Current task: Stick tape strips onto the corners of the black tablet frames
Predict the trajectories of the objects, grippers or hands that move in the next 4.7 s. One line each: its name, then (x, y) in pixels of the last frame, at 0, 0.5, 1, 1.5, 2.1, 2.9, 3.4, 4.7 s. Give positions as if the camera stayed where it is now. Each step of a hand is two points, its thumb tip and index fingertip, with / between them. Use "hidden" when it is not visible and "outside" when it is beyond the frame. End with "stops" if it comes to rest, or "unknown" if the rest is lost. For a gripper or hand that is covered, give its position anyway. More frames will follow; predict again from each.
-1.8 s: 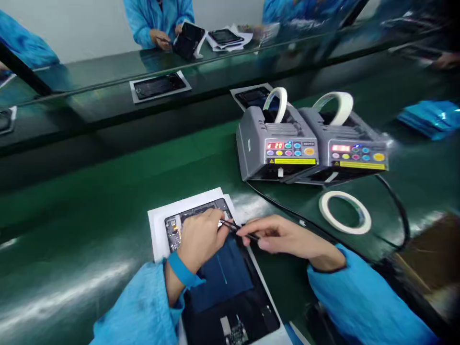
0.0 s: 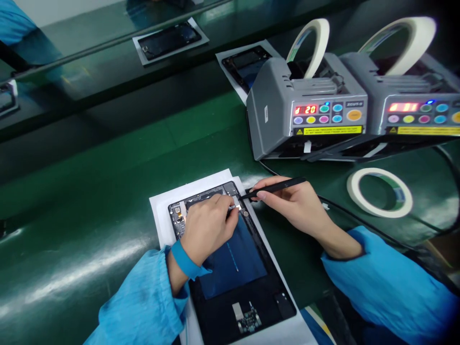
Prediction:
black tweezers: (275, 187) (273, 183) (273, 187) (268, 189) (269, 188) (281, 183) (287, 185) (318, 192)
left hand: (233, 209)/(231, 207) (233, 208)/(232, 207) (232, 212)/(234, 209) (232, 212)/(232, 211) (232, 214)/(233, 208) (234, 215)/(235, 197) (233, 215)/(236, 197) (188, 236)/(195, 220)
right hand: (256, 195)/(254, 191) (258, 187)/(257, 188) (254, 192)/(256, 192) (252, 192)/(253, 193) (253, 192)/(254, 192) (268, 184)/(267, 184) (270, 191)/(266, 189) (313, 189)/(294, 183)

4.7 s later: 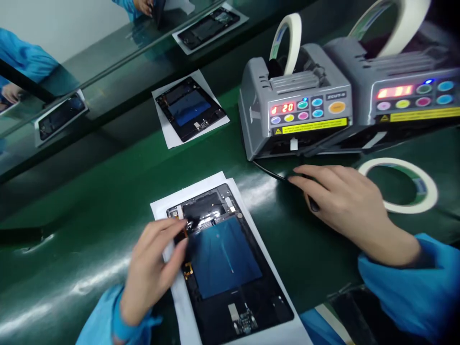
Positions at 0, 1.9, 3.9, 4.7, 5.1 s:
black tablet frame on white sheet: (226, 261) outside outside hidden hidden
black tablet frame on white sheet: (190, 107) (190, 107) (242, 230) (224, 241) (228, 252)
black tweezers: (305, 192) (272, 217) (308, 179) stops
left hand: (180, 239)/(187, 224) (146, 319)/(151, 311) outside/(203, 337) outside outside
right hand: (308, 188)/(287, 183) (248, 258)/(235, 245) unknown

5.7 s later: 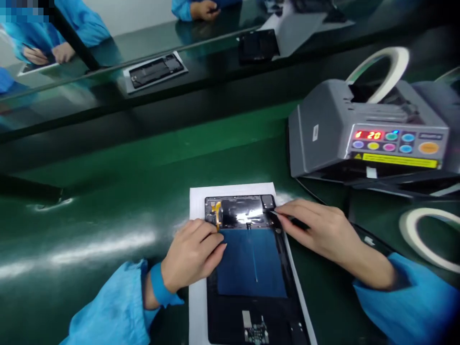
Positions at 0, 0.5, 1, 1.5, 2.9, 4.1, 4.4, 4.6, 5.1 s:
small white tape strip: (272, 212) (283, 209) (283, 213) (288, 208) (290, 225) (295, 237) (289, 238) (285, 239) (281, 242)
left hand: (225, 243)/(226, 240) (274, 236)/(275, 219) (276, 237)/(274, 219) (278, 221)/(269, 219) (283, 228)/(279, 229) (283, 225)/(282, 227) (282, 224)/(282, 227) (279, 222)/(277, 225) (274, 220)/(271, 224)
right hand: (281, 216)/(275, 214) (290, 209)/(282, 205) (291, 211)/(284, 207) (300, 208)/(290, 205) (300, 222)/(287, 217) (304, 233)/(284, 215) (294, 234)/(280, 214) (291, 236)/(281, 216) (289, 241)/(279, 222)

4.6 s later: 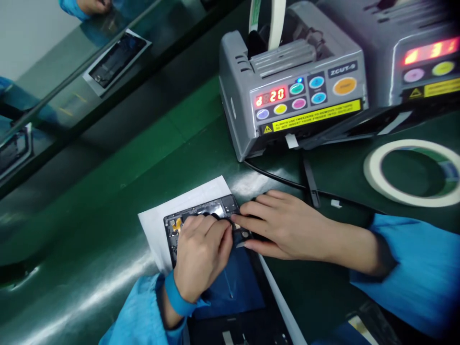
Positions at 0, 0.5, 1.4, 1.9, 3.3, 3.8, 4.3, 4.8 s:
small white tape strip: (241, 244) (237, 250) (235, 247) (234, 233) (234, 233) (234, 233) (235, 233) (268, 200)
right hand: (243, 242)/(234, 219) (242, 249)/(232, 227) (240, 243)/(231, 232) (244, 232)/(234, 230) (241, 232)/(242, 233) (242, 233)/(241, 232) (242, 232)/(241, 231) (275, 203)/(270, 203)

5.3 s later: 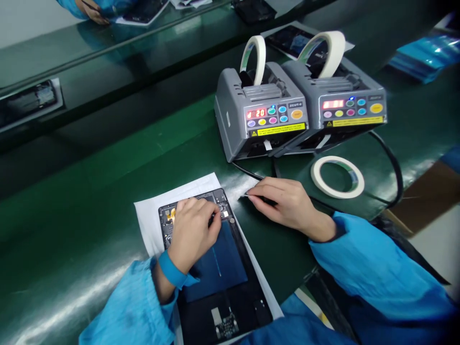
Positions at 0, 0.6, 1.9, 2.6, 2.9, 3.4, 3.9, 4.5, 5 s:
small white tape strip: (244, 196) (225, 207) stops
right hand: (252, 198)/(248, 197) (229, 209)/(229, 211) (227, 209)/(225, 208) (226, 210)/(227, 211) (228, 213)/(224, 210) (227, 213)/(222, 209) (233, 212)/(227, 207) (234, 221)/(227, 216) (256, 226)/(246, 218)

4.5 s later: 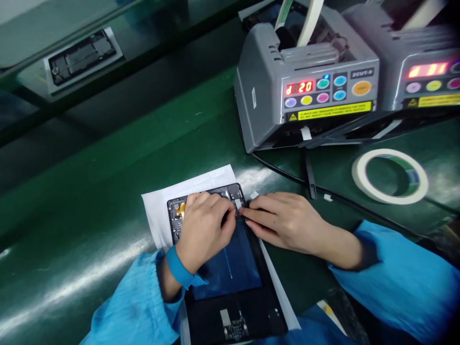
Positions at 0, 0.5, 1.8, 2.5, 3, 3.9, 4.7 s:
black tablet frame on white sheet: (224, 264) (224, 264) (224, 264) (224, 264) (224, 264) (212, 310) outside
small white tape strip: hidden hidden (308, 214) (175, 213) (177, 215) hidden hidden
left hand: (232, 209)/(232, 214) (231, 209)/(230, 213) (195, 245)/(195, 237) (179, 246)/(179, 234) (178, 245)/(180, 234) (149, 280)/(155, 260) (136, 190)/(133, 181)
right hand: (249, 220)/(241, 213) (277, 230)/(266, 219) (323, 225)/(314, 225) (180, 214)/(177, 211) (179, 216)/(179, 212) (217, 263)/(207, 252) (239, 224)/(234, 231)

